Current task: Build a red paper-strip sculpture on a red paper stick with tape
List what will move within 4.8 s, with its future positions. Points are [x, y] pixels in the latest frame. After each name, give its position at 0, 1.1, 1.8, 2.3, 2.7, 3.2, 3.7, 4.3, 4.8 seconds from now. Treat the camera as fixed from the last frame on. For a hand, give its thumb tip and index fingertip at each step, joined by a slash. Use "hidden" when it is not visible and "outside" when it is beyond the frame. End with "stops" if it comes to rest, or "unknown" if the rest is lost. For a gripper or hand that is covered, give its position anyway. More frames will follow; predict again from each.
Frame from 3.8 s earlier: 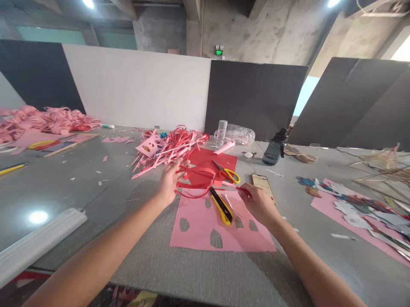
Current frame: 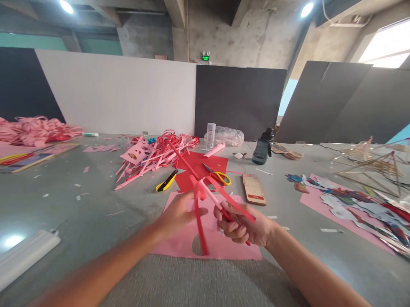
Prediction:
red paper-strip sculpture on a stick: [201, 188] [188, 201] [181, 198] [180, 196] [178, 200] [175, 202] [179, 203] [181, 205] [188, 209]
white tape strip: [224, 210] [224, 210] [224, 210] [224, 210] [224, 210] [224, 217] [219, 221] [212, 226] [212, 226]
pink paper sheet with petal cutouts: [206, 230] [206, 230] [206, 230] [206, 230] [206, 230] [206, 230] [206, 230] [205, 224] [211, 207]
right hand: [224, 204]/[223, 218] [203, 228]/[201, 246] [203, 228]/[201, 245] [201, 230]/[204, 233] [200, 228]/[198, 238] [238, 210]/[222, 208] [236, 192]/[230, 192] [241, 194]/[229, 190] [239, 191]/[227, 187]

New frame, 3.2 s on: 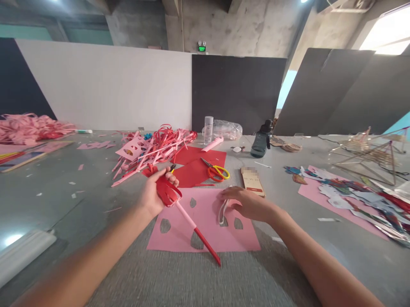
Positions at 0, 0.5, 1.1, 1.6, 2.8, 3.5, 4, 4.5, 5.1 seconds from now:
red paper-strip sculpture on a stick: [173, 197] [177, 198] [179, 200] [187, 203] [184, 207] [188, 208] [184, 193] [196, 186] [202, 188]
white tape strip: [223, 210] [218, 214] [211, 220] stops
pink paper sheet with petal cutouts: [202, 219] [202, 219] [204, 218] [209, 201] [214, 218] stops
left hand: [167, 171]/[168, 169] [172, 177]/[174, 174] [176, 179]/[177, 176] [183, 183]/[183, 179] [183, 184]/[186, 180] [185, 182]/[187, 182] [171, 178]/[174, 177] [177, 181]/[178, 180] [183, 177]/[184, 180]
right hand: [237, 203]/[221, 201] [235, 185]/[229, 185] [239, 187]/[228, 183] [238, 184]/[226, 180] unknown

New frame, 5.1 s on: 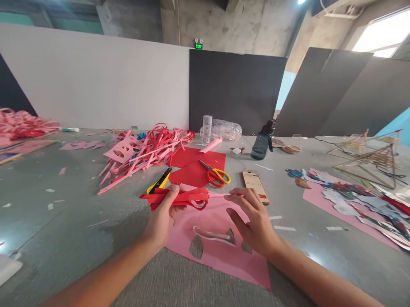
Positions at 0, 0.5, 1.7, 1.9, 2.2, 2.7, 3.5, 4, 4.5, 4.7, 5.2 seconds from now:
red paper-strip sculpture on a stick: [202, 198] [212, 201] [225, 196] [224, 197] [225, 197] [228, 191] [232, 190] [231, 193] [221, 192] [216, 192] [207, 200]
white tape strip: [212, 235] [212, 235] [212, 235] [212, 235] [212, 235] [218, 236] [198, 192] [185, 190] [184, 191] [183, 188] [199, 208]
left hand: [180, 186]/[181, 189] [178, 196]/[180, 186] [171, 189]/[179, 188] [174, 189]/[179, 190] [179, 190]/[182, 191] [208, 241]/[222, 238] [194, 195]/[188, 213] [194, 196]/[189, 195] [191, 193]/[184, 200] [188, 191]/[185, 201] [204, 210]/[210, 218]
right hand: [231, 206]/[223, 198] [228, 208]/[224, 205] [237, 204]/[236, 204] [236, 204]/[234, 204] [237, 204]/[232, 205] [240, 200]/[236, 198] [243, 201]/[239, 200] [241, 201]/[238, 202] [237, 202]/[232, 199] [236, 206]/[225, 198] [233, 210]/[225, 202]

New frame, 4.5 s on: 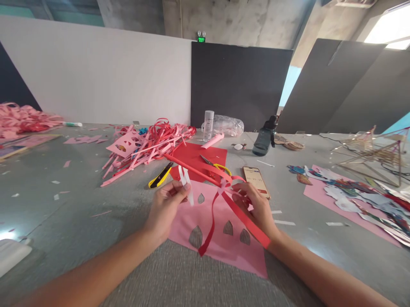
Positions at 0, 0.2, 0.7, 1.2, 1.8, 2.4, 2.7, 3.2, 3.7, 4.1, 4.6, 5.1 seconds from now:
red paper-strip sculpture on a stick: [222, 186] [217, 186] [207, 194] stops
white tape strip: [186, 183] [185, 181] [200, 200] [214, 222] [213, 219] [216, 229] [220, 237] [225, 239] [220, 235] [219, 211] [222, 201] [254, 177]
left hand: [192, 186]/[185, 192] [189, 184]/[186, 194] [205, 203]/[210, 210] [221, 221]/[222, 226] [217, 214]/[220, 220] [224, 225]/[225, 233] [225, 229]/[226, 240] [229, 242]/[228, 246] [226, 232]/[221, 241] [206, 201]/[204, 208] [201, 199]/[203, 203] [193, 198]/[198, 199]
right hand: [238, 196]/[233, 193] [237, 200]/[226, 192] [234, 203]/[226, 196] [227, 216]/[218, 214] [230, 222]/[220, 224] [225, 212]/[226, 215] [222, 212]/[227, 213] [229, 218]/[231, 219] [228, 216]/[240, 218] [234, 201]/[240, 197] [236, 201]/[240, 192] [262, 174]/[261, 178]

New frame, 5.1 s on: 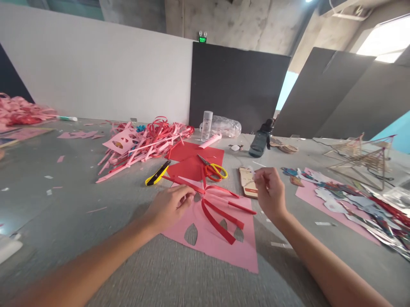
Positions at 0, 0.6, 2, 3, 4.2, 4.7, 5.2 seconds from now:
red paper-strip sculpture on a stick: [204, 193] [204, 193] [219, 173] [220, 175] [193, 208] [194, 198] [190, 196]
white tape strip: [250, 177] [228, 174] hidden hidden [230, 178] stops
left hand: [190, 197]/[194, 198] [195, 203]/[201, 203] [194, 200]/[198, 192] [203, 211]/[209, 200] [221, 225]/[220, 207] [208, 212]/[204, 210] [199, 200]/[199, 195]
right hand: [257, 175]/[256, 179] [236, 190]/[226, 177] [236, 188]/[236, 190] [234, 194]/[232, 198] [217, 215]/[210, 214] [215, 212]/[217, 229] [210, 217]/[209, 230]

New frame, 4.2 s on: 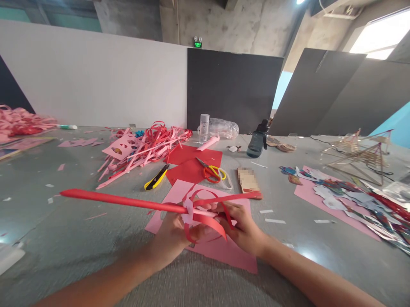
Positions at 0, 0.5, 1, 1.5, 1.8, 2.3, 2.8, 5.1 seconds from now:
red paper-strip sculpture on a stick: [190, 211] [190, 200] [186, 199] [185, 202] [186, 204] [196, 204] [191, 209] [175, 189]
left hand: [216, 226]/[216, 208] [203, 213]/[200, 211] [195, 202]/[195, 197] [200, 205]/[193, 193] [201, 209]/[195, 193] [195, 208]/[209, 214] [203, 211]/[201, 221] [178, 190]/[180, 186]
right hand: [214, 216]/[207, 216] [211, 213]/[214, 230] [206, 219]/[206, 231] [205, 222]/[205, 234] [206, 224]/[205, 233] [213, 220]/[210, 223] [236, 202]/[231, 206] [210, 177]/[215, 176]

